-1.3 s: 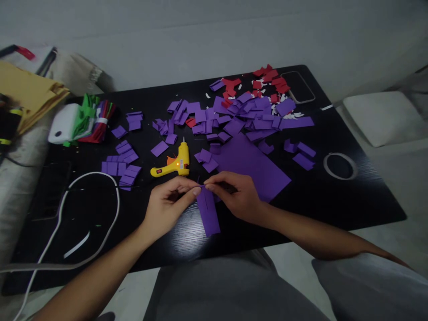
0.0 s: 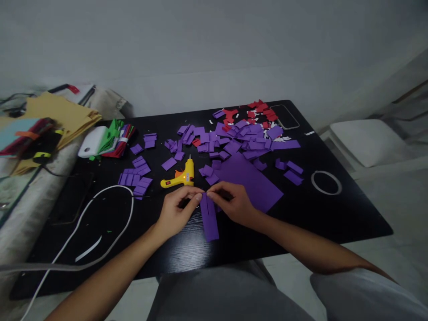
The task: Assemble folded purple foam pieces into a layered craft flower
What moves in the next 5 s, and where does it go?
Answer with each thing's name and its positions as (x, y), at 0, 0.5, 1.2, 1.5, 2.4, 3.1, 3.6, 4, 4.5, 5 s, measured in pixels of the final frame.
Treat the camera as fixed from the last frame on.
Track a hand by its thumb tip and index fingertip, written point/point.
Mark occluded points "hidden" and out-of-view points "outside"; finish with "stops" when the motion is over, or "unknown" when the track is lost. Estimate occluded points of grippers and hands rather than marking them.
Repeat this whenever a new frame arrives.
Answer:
purple foam strip: (209, 216) (215, 218) (212, 211) (213, 202) (200, 201) (213, 229) (211, 229) (209, 233) (211, 230) (215, 229)
left hand: (201, 195)/(204, 193) (201, 198)/(204, 187) (202, 193)/(199, 186) (196, 193)/(194, 191) (196, 192)/(198, 186) (205, 201)/(203, 205) stops
right hand: (208, 194)/(207, 196) (207, 190)/(210, 190) (226, 167)/(226, 169) (213, 188)/(209, 185) (212, 198)/(208, 191) (207, 203)/(211, 203) (206, 205)/(210, 203) (212, 202)/(216, 201) (205, 203)/(209, 203) (206, 205)/(208, 205)

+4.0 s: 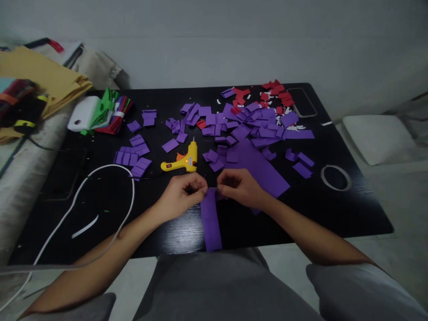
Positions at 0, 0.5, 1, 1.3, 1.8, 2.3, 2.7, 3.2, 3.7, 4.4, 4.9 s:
purple foam strip: (211, 219) (213, 217) (216, 216) (222, 216) (213, 216) (208, 219) (209, 212) (215, 219) (216, 214) (220, 217) (219, 218)
right hand: (215, 189)/(219, 188) (208, 189)/(211, 190) (209, 192)/(210, 191) (213, 189)/(215, 189) (209, 190)/(212, 189) (210, 194)/(213, 192) (211, 186)/(214, 184) (207, 196)/(209, 196) (208, 190)/(211, 189) stops

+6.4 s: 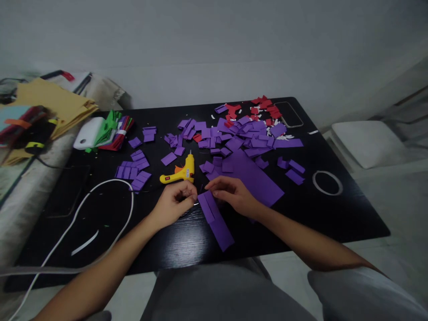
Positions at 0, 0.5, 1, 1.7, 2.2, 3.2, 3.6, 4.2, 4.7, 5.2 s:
purple foam strip: (216, 220) (209, 223) (210, 214) (206, 204) (206, 206) (206, 214) (196, 205) (196, 210) (194, 210) (192, 210)
left hand: (196, 197)/(194, 200) (196, 195)/(193, 199) (202, 194)/(195, 187) (204, 196)/(203, 189) (203, 194)/(206, 191) (203, 194)/(204, 189) (203, 192)/(202, 187) (204, 195)/(207, 191) (204, 193)/(205, 191) (203, 191)/(202, 191)

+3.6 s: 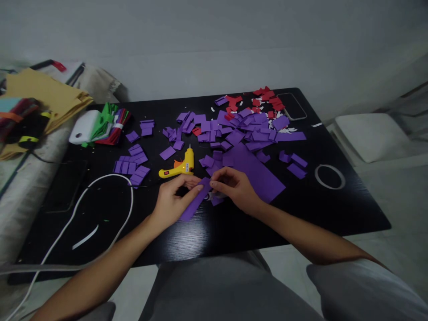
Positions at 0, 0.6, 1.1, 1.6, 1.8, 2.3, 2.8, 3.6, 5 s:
purple foam strip: (195, 200) (196, 204) (194, 205) (192, 205) (191, 208) (202, 198) (205, 184) (200, 175) (209, 196)
right hand: (208, 185)/(213, 182) (207, 185)/(208, 186) (206, 185)/(207, 188) (206, 185)/(207, 190) (206, 186)/(208, 192) (212, 174)/(211, 182) (212, 178)/(207, 188) (213, 184)/(210, 182) (212, 184)/(210, 184)

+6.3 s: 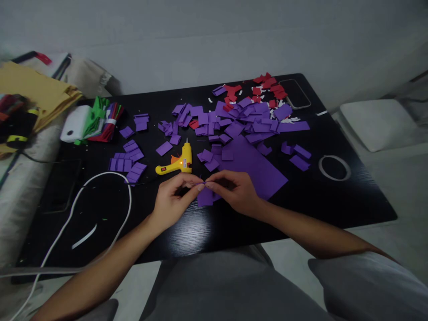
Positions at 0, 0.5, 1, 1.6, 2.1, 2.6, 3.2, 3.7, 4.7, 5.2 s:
purple foam strip: (205, 194) (208, 189) (198, 188) (198, 188) (197, 184) (205, 193) (205, 194) (202, 195) (207, 197) (207, 194)
left hand: (203, 186)/(202, 183) (202, 184)/(201, 183) (200, 185)/(200, 179) (200, 184)/(201, 182) (196, 181)/(195, 174) (199, 183)/(201, 181) (201, 183)/(201, 182) (202, 180)/(199, 181) (203, 185)/(202, 183) (200, 185)/(202, 184)

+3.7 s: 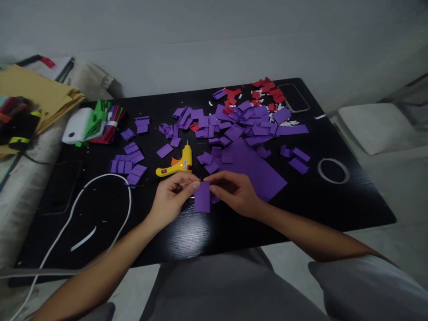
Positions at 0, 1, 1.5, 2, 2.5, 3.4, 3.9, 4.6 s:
left hand: (202, 183)/(199, 183) (203, 187)/(202, 185) (200, 187)/(202, 186) (201, 189)/(203, 187) (202, 190)/(203, 189) (202, 190)/(202, 191) stops
right hand: (209, 189)/(203, 182) (210, 188)/(205, 185) (208, 187)/(205, 184) (208, 186)/(206, 187) (208, 188)/(207, 189) (208, 191)/(208, 190) (211, 188)/(212, 187) (209, 189)/(209, 191)

